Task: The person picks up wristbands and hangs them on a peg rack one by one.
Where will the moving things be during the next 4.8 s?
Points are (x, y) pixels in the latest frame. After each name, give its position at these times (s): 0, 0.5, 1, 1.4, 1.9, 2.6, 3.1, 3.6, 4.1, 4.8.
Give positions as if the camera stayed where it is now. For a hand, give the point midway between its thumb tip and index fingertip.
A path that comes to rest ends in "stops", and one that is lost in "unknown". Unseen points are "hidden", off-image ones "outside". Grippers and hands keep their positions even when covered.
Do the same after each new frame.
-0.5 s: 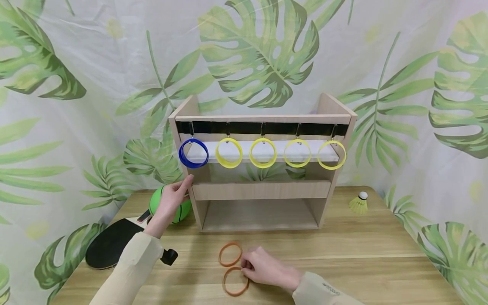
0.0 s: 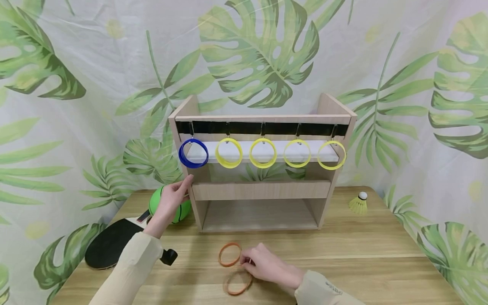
orange wristband: (239, 281) (264, 235) (292, 163) (298, 154) stops
orange wristband: (230, 254) (230, 254) (230, 254) (230, 254) (230, 254) (230, 254) (230, 255) (238, 255) (275, 217) (331, 155)
right hand: (233, 262) (253, 222) (286, 151) (292, 140) (292, 149) (237, 241) (230, 244) (234, 239) (267, 204) (329, 142)

